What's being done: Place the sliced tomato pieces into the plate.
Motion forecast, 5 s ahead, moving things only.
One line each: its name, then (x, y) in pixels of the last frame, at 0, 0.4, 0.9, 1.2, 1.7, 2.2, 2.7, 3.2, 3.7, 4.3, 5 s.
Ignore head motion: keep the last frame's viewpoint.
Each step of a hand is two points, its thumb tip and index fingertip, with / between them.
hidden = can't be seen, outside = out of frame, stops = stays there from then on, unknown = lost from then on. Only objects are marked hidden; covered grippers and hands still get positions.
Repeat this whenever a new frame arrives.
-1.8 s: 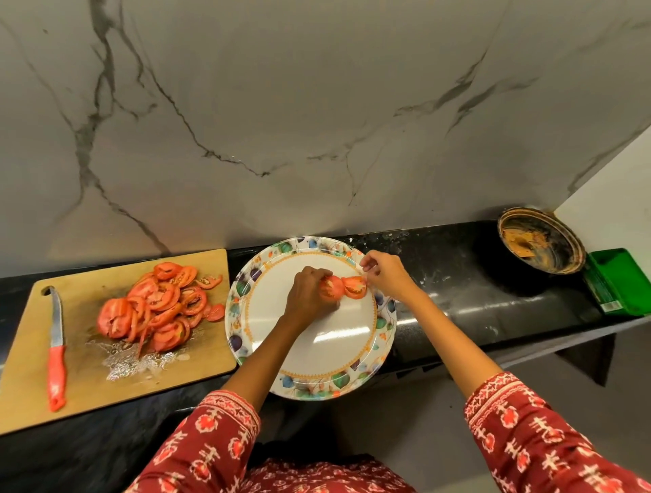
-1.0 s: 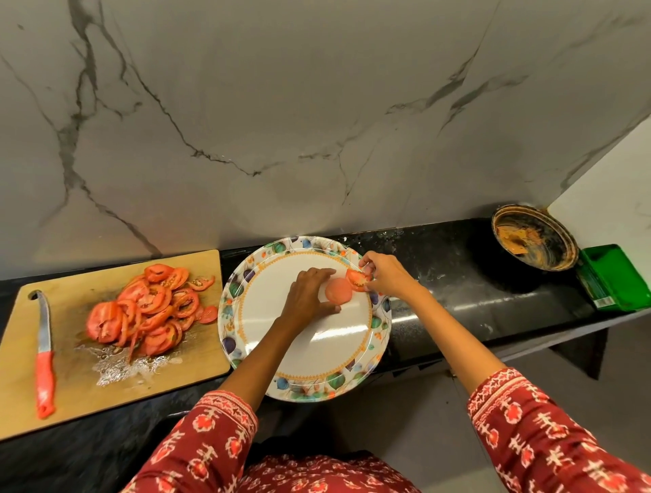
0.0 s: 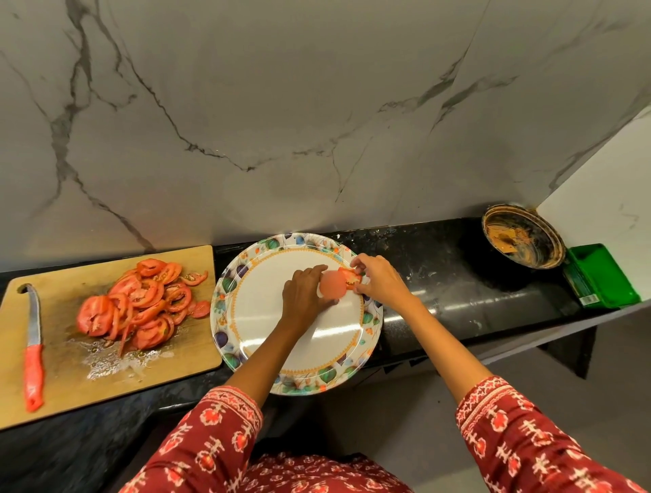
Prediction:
thin tomato slice: hidden hidden hidden (167, 273) (161, 270) (240, 296) (329, 295) (328, 279) stops
orange-red tomato slice: hidden hidden hidden hidden (151, 272) (230, 301) (293, 309) (309, 294) (320, 280) (316, 281) (311, 282)
left hand: (341, 296)/(323, 264) (325, 288)/(307, 258) (130, 312)/(124, 296) (77, 304)/(74, 288) (101, 286)/(101, 271) (232, 296)/(234, 286) (290, 305)/(290, 300) (304, 290)/(304, 285) (311, 272)/(305, 267) (196, 273)/(192, 264) (53, 313)/(51, 299)
right hand: (353, 287)/(351, 265) (348, 272)/(351, 257) (216, 279)/(219, 265) (162, 269)/(173, 257) (172, 271)/(168, 263) (244, 297)/(244, 284) (340, 294)/(336, 285) (331, 269)/(328, 268) (350, 259)/(347, 255) (268, 263)/(264, 261) (132, 287)/(147, 284)

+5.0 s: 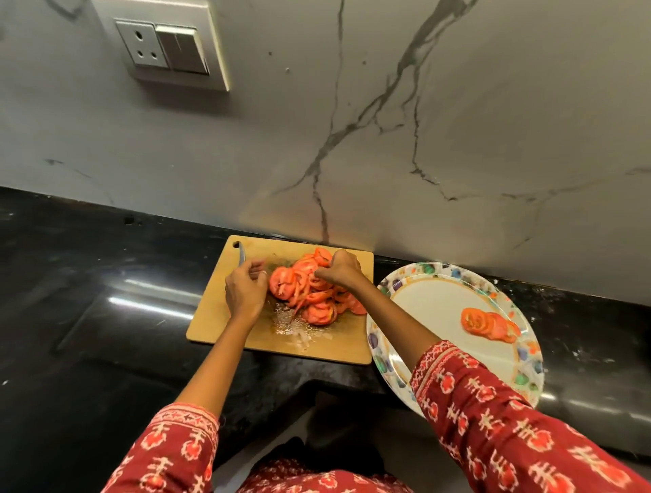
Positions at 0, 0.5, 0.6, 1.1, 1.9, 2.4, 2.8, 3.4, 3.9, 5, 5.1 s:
hollow tomato ring: (321, 278) (317, 279) (320, 276) (420, 284) (447, 324) (447, 329) (484, 325) (490, 311) (501, 310) (459, 314) (451, 316)
small stack of tomato slices: hidden (317, 282) (319, 279) (420, 288) (447, 328) (447, 332) (448, 329) (449, 320) (453, 313) (420, 316) (419, 316)
left hand: (262, 272)/(262, 260) (252, 273)/(253, 262) (253, 273)/(254, 261) (332, 274)/(337, 263) (442, 340)/(436, 305) (441, 330)/(433, 305) (445, 341)/(441, 311) (453, 330)/(447, 295) (459, 331)/(449, 285) (425, 323)/(426, 286) (423, 324)/(427, 287)
right hand: (314, 270)/(329, 272) (310, 278)/(320, 273) (315, 274)/(324, 270) (419, 287)/(426, 281) (453, 328)/(459, 303) (456, 321)/(453, 310) (499, 327)/(501, 316) (499, 300)/(502, 292) (510, 301)/(515, 292) (465, 298)/(463, 288) (453, 301)/(452, 291)

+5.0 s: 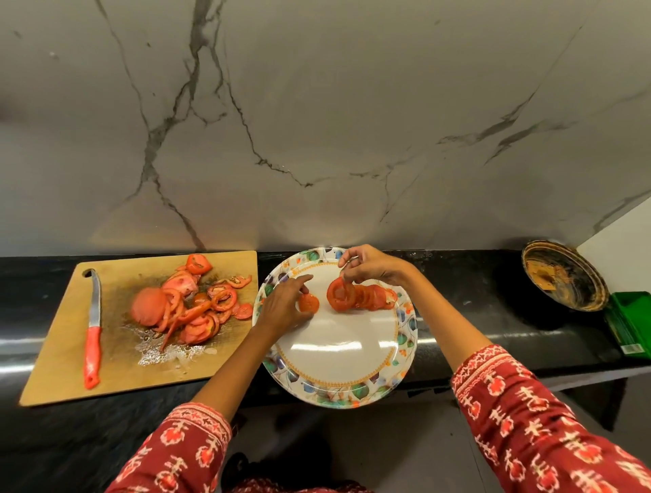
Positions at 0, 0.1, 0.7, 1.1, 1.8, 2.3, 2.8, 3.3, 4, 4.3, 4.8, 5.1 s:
small stack of tomato slices: (308, 304) (308, 304) (323, 306) (331, 303) (337, 295) (337, 296) (333, 297) (333, 297) (333, 297) (334, 297) (336, 297) (342, 296)
left hand: (314, 310)/(310, 273) (312, 311)/(311, 274) (312, 306)/(314, 283) (322, 296)/(315, 276) (337, 313)/(328, 272) (342, 309)/(328, 265) (337, 309)/(321, 265) (336, 310)/(319, 264) (334, 307)/(315, 263) (335, 309)/(315, 264) (338, 308)/(319, 264) (344, 308)/(326, 263)
right hand: (342, 278)/(339, 269) (334, 283)/(331, 273) (346, 271)/(345, 264) (374, 272)/(373, 266) (353, 299)/(349, 272) (344, 309)/(340, 274) (342, 311)/(340, 266) (348, 309)/(345, 266) (358, 309)/(355, 270) (366, 310)/(365, 267) (375, 311)/(370, 267) (380, 312)/(377, 266)

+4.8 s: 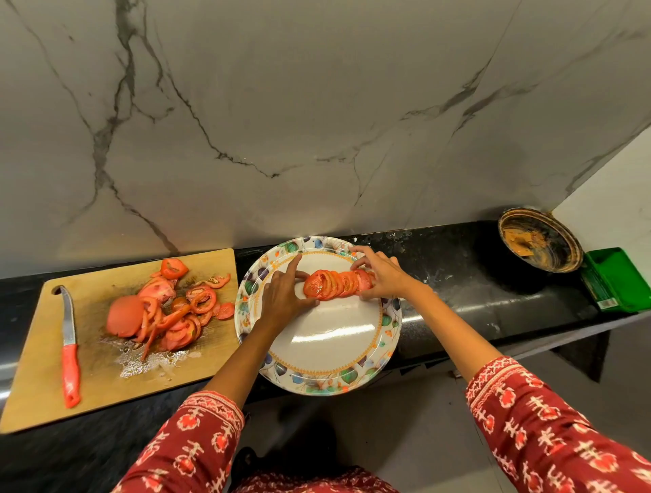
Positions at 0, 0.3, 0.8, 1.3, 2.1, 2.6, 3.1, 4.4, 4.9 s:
left hand: (321, 296)/(298, 255) (327, 296)/(304, 253) (322, 293)/(301, 255) (322, 294)/(300, 255) (333, 295)/(315, 251) (326, 297)/(311, 255) (331, 298)/(315, 253) (340, 295)/(324, 255) (336, 296)/(320, 257)
right hand: (358, 295)/(349, 252) (363, 295)/(357, 250) (369, 291)/(367, 252) (372, 293)/(366, 253) (340, 294)/(337, 256) (331, 299)/(329, 255) (342, 296)/(341, 252) (361, 294)/(351, 255) (364, 293)/(360, 254)

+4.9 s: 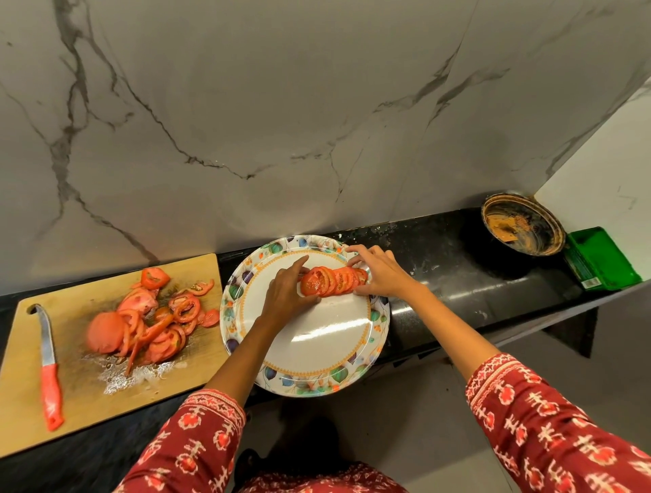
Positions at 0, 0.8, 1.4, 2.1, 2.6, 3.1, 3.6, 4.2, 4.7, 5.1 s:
small tomato ring: hidden hidden hidden (177, 310) (180, 307) (269, 288) (308, 287) (311, 285) stops
left hand: (324, 295)/(305, 256) (323, 294)/(306, 256) (319, 294)/(300, 258) (138, 318)/(128, 298) (72, 347)/(60, 327) (164, 304)/(162, 280) (274, 303)/(271, 278) (306, 289)/(287, 266) (274, 284)/(259, 263) (119, 306)/(109, 291)
right hand: (351, 289)/(345, 251) (358, 287)/(358, 255) (357, 275)/(356, 244) (223, 289)/(222, 273) (190, 299)/(196, 291) (274, 280)/(275, 275) (310, 271)/(306, 269) (310, 297)/(303, 261) (297, 278)/(293, 248) (212, 289)/(213, 274)

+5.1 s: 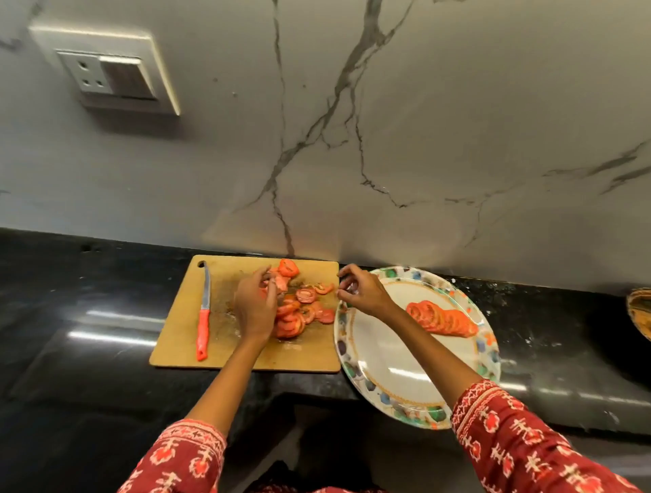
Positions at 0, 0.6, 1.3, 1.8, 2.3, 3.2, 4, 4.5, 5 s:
large tomato slice: (249, 298) (249, 298) (249, 295) (253, 297) (250, 292) (240, 293) (246, 294) (350, 289) (400, 310)
left hand: (270, 281)/(267, 267) (230, 299)/(230, 281) (231, 296)/(240, 293) (239, 298)/(243, 296) (243, 295)/(246, 292) (235, 300)/(236, 293) (234, 301)/(235, 292) (338, 292)/(340, 287) (391, 307)/(390, 303)
right hand: (338, 292)/(340, 280) (291, 298)/(294, 291) (252, 283)/(250, 283) (255, 285)/(262, 286) (254, 286)/(258, 277) (253, 313)/(255, 304) (264, 293)/(264, 283) (360, 288)/(360, 290) (414, 303)/(418, 312)

